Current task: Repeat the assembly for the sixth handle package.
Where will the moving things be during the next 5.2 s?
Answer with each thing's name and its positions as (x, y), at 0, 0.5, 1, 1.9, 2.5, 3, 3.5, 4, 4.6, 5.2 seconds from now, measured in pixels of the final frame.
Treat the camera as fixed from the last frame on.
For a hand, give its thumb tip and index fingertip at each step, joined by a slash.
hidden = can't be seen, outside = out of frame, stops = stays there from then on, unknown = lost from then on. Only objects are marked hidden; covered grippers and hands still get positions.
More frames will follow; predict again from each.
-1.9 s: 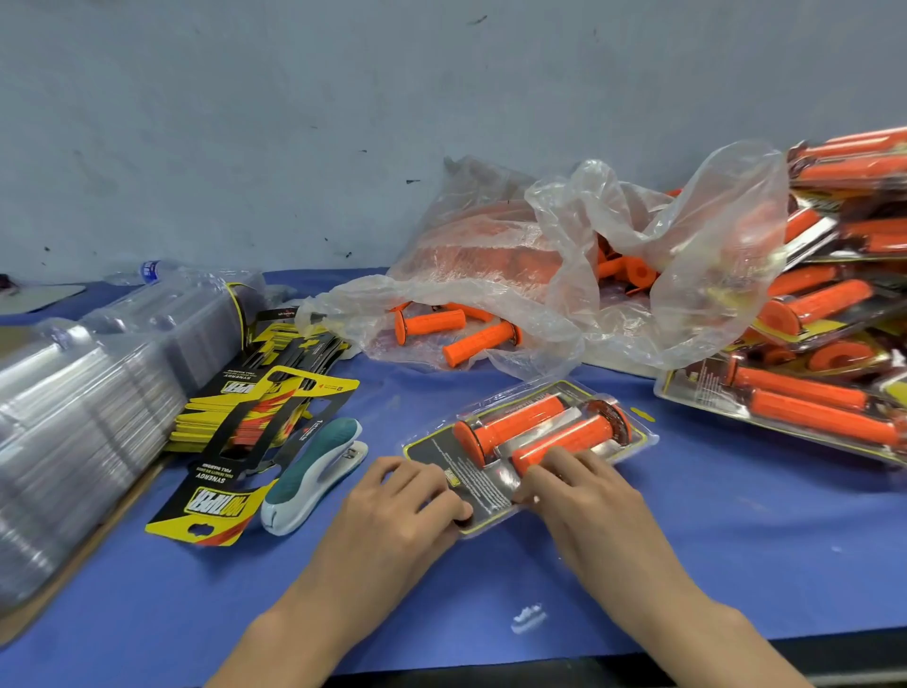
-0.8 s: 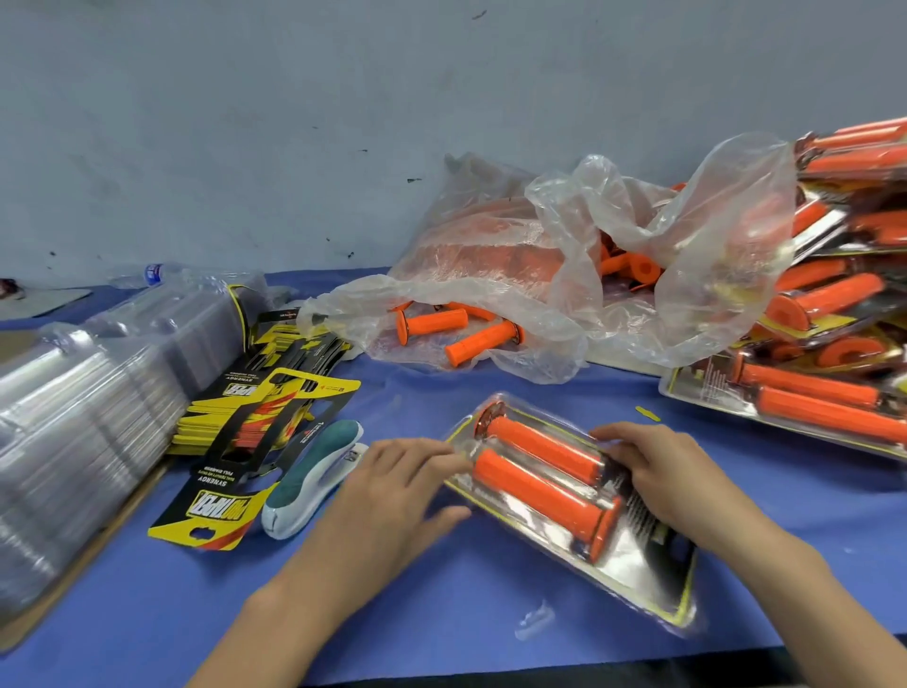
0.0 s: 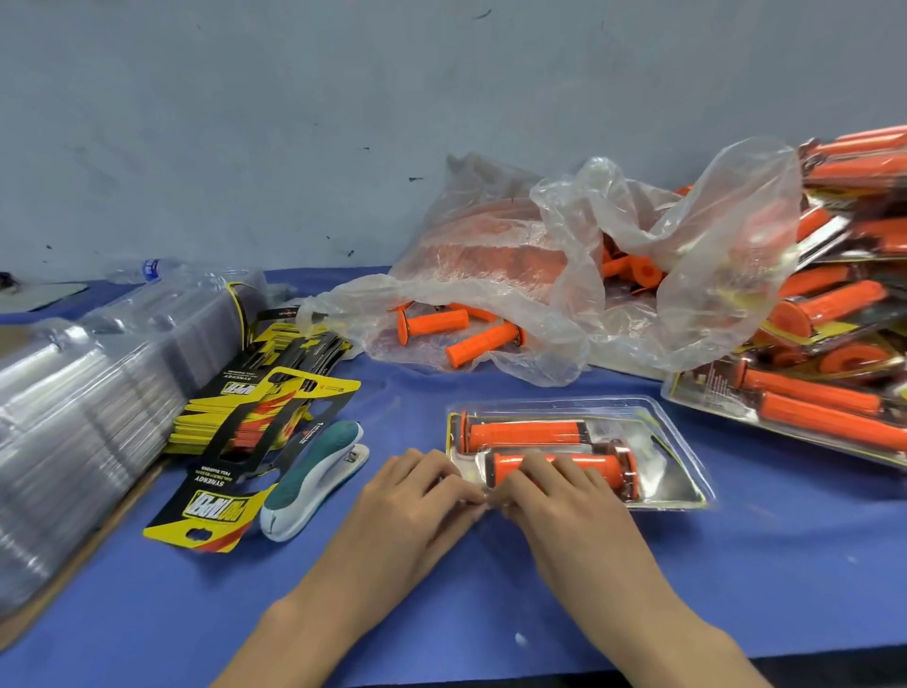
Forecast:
blister package of orange grips: (570, 454) (570, 454) (549, 448) (556, 466) (534, 446) (536, 449) (538, 449) (517, 457) (507, 458) (507, 456)
left hand: (481, 503)/(475, 497) (479, 521)/(469, 523) (464, 509)/(454, 510) (487, 528)/(472, 504) (508, 512)/(495, 509) (505, 511)/(489, 508) (486, 510)/(474, 510) (492, 545)/(480, 542) (506, 510)/(493, 515) (493, 502)/(484, 508)
right hand: (522, 530)/(506, 517) (548, 518)/(546, 520) (667, 500)/(660, 500) (569, 541)/(565, 546) (521, 546)/(518, 511) (529, 524)/(535, 527) (532, 531)/(524, 522) (541, 528)/(536, 533) (589, 541)/(584, 541) (575, 525)/(578, 525)

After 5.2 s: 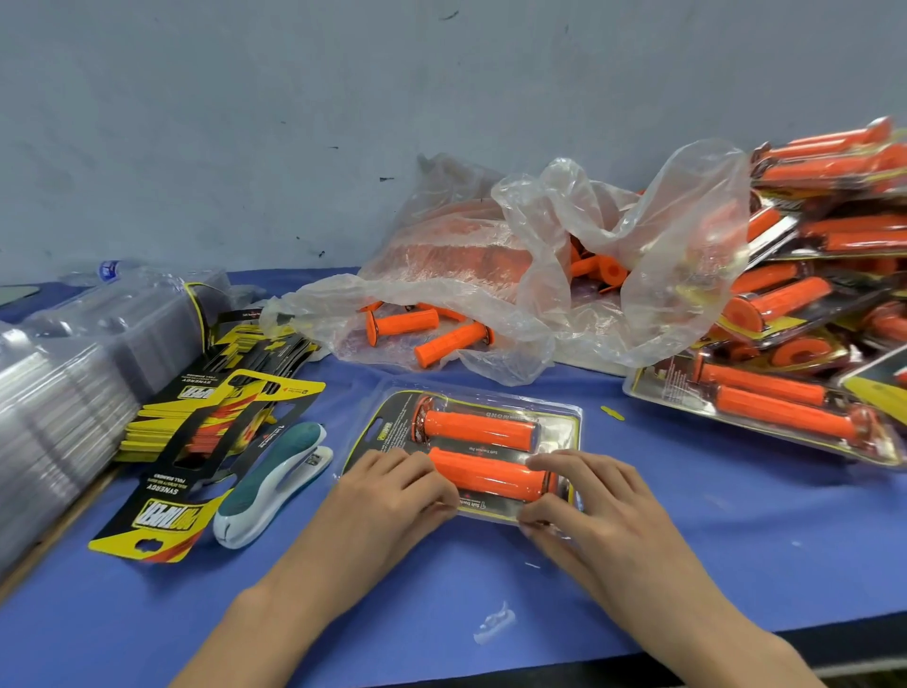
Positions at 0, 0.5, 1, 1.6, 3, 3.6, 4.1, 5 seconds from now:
blister package of orange grips: (468, 454) (467, 451) (474, 443) (476, 444) (480, 445) (486, 444) (493, 444) (519, 447)
teal and white stapler: (271, 484) (271, 484) (287, 451) (390, 566) (447, 540) (447, 542) (300, 492) (260, 490)
left hand: (454, 501)/(445, 507) (458, 508)/(452, 507) (308, 467)/(285, 447) (426, 491)/(424, 557) (478, 475)/(485, 545) (480, 471)/(490, 538) (331, 441)/(290, 506) (469, 507)/(479, 500)
right hand: (533, 520)/(537, 520) (503, 512)/(489, 505) (501, 500)/(483, 492) (498, 497)/(510, 502) (487, 526)/(509, 500) (488, 526)/(478, 458) (509, 508)/(500, 498) (526, 509)/(508, 504)

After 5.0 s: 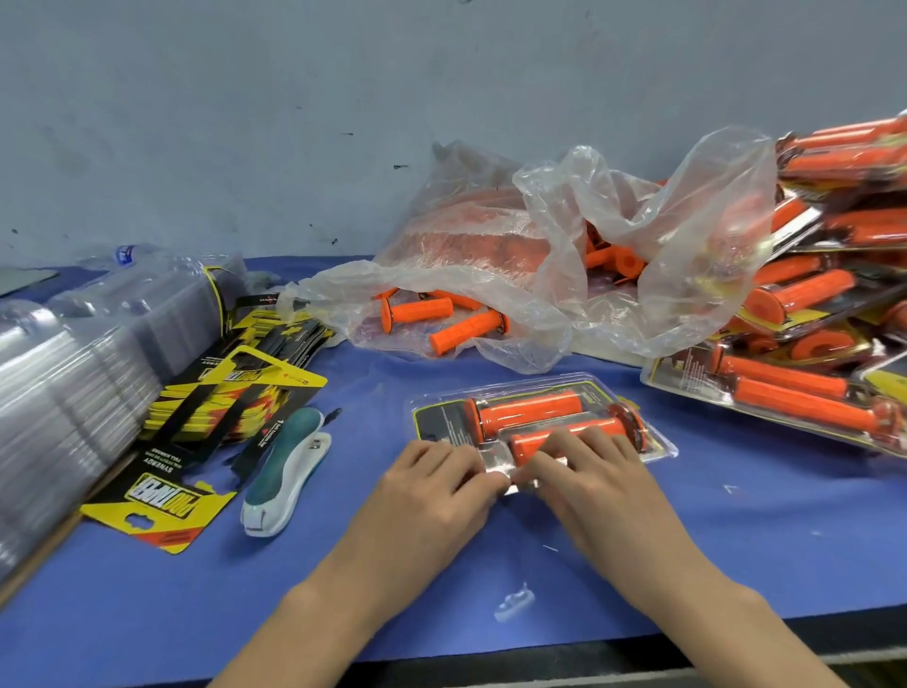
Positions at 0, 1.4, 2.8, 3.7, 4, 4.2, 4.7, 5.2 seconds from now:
blister package of orange grips: (539, 433) (535, 479) (490, 424) (474, 428) (474, 429) (486, 443) (489, 445) (490, 463)
left hand: (489, 490)/(498, 484) (429, 480)/(428, 472) (397, 458)/(398, 458) (448, 486)/(447, 484) (446, 489)/(448, 487) (454, 494)/(458, 497) (460, 487)/(459, 495) (410, 479)/(428, 476)
right hand: (543, 494)/(527, 489) (605, 445)/(578, 425) (567, 463)/(577, 476) (546, 437)/(551, 456) (554, 412)/(561, 430) (536, 388)/(598, 351) (536, 392)/(561, 390) (522, 420)/(547, 448)

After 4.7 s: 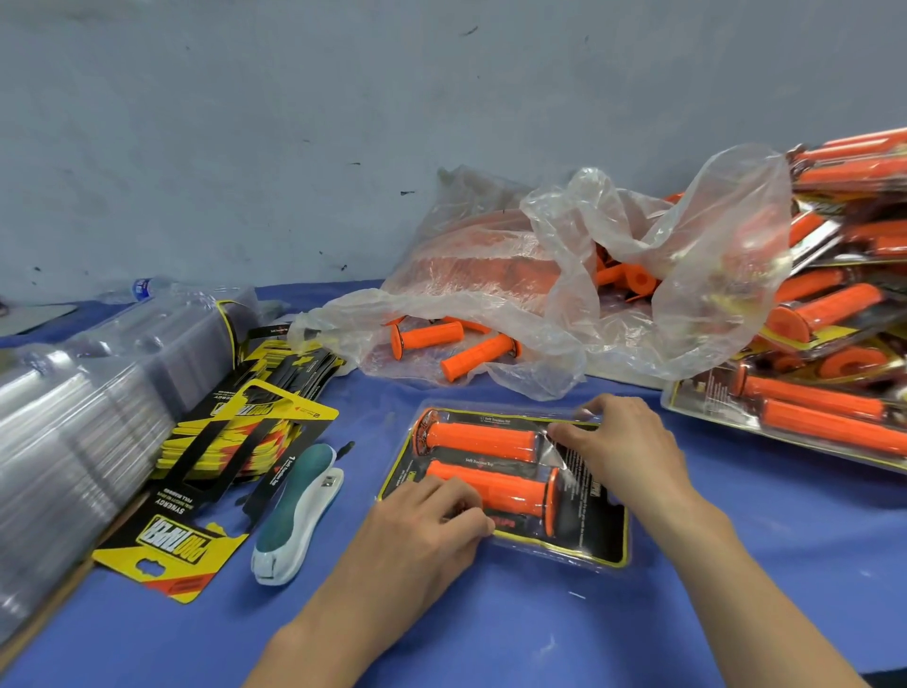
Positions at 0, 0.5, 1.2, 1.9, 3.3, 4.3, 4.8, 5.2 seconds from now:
blister package of orange grips: (506, 479) (508, 500) (498, 478) (498, 453) stops
teal and white stapler: (296, 514) (296, 514) (296, 514) (296, 514) (461, 556) (461, 549) (462, 551) (459, 559)
left hand: (477, 527)/(477, 535) (425, 520)/(443, 515) (492, 548)/(504, 544) (463, 506)/(441, 462) (492, 481)/(479, 543) (504, 485)/(507, 561) stops
right hand: (553, 422)/(578, 419) (539, 453)/(567, 482) (549, 429)/(565, 459) (526, 549)/(512, 533) (526, 538)/(526, 540) (527, 532)/(527, 533) (510, 558)/(522, 535) (518, 555)/(488, 479)

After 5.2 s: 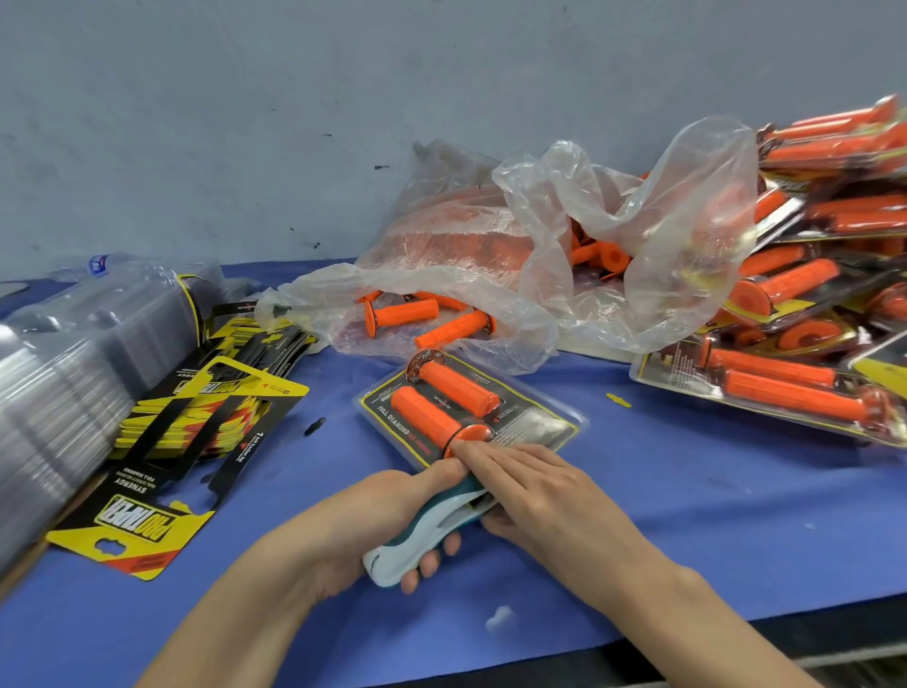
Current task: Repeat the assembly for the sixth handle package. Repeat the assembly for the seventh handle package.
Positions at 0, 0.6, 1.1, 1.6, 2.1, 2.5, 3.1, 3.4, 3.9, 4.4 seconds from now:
blister package of orange grips: (468, 418) (469, 423) (465, 393) (465, 424) (502, 406) (528, 457) (578, 448) (695, 416) (893, 105) (840, 102)
teal and white stapler: (429, 528) (328, 492) (272, 477) stops
left hand: (469, 457)/(472, 532) (370, 437)/(332, 505) (410, 398)/(399, 399) (379, 373)/(439, 397) (439, 395)/(477, 443) (480, 423)/(495, 492) (576, 432)/(579, 493) (752, 399)/(749, 403) outside (576, 235)/(564, 273)
right hand: (488, 523)/(458, 449) (494, 493)/(473, 477) (489, 350)/(510, 273) (539, 365)/(488, 410) (575, 359)/(521, 397) (599, 344)/(560, 351) (704, 327)/(656, 343) outside/(831, 300) (877, 294)/(833, 288) (509, 335)/(484, 347)

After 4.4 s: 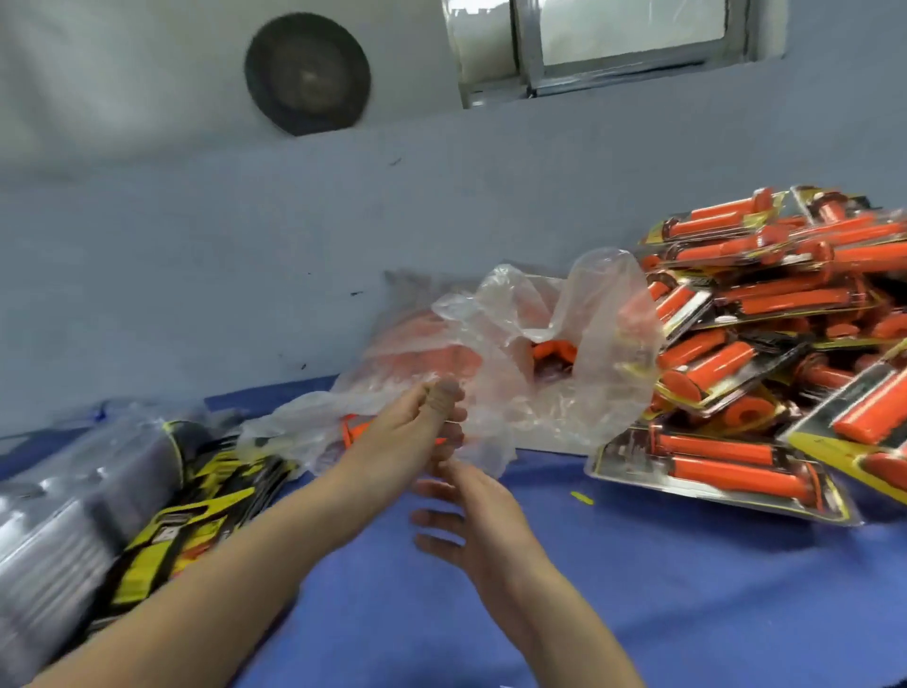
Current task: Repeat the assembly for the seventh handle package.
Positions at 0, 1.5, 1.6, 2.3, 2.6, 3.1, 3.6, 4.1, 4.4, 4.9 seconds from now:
empty clear plastic clamshell: hidden outside outside (158, 361) (400, 357) (514, 550) (475, 551) stops
orange rubber handle grip: (407, 448) (407, 448) (407, 448) (407, 448) (407, 448) (407, 448) (407, 448) (420, 438) (411, 439) (434, 531)
left hand: (455, 380)/(469, 402) outside outside (42, 389)/(84, 386) (162, 428)/(255, 449) (296, 497)/(313, 505) (289, 509)/(284, 506) (413, 442)/(397, 441) (415, 439)/(407, 448) (433, 552)/(450, 551)
right hand: (432, 462)/(411, 475) outside outside (213, 326)/(213, 238) (364, 321)/(361, 323) (485, 441)/(469, 450) (447, 456)/(438, 436) (442, 457)/(438, 446) (449, 474)/(440, 460) (421, 471)/(404, 485)

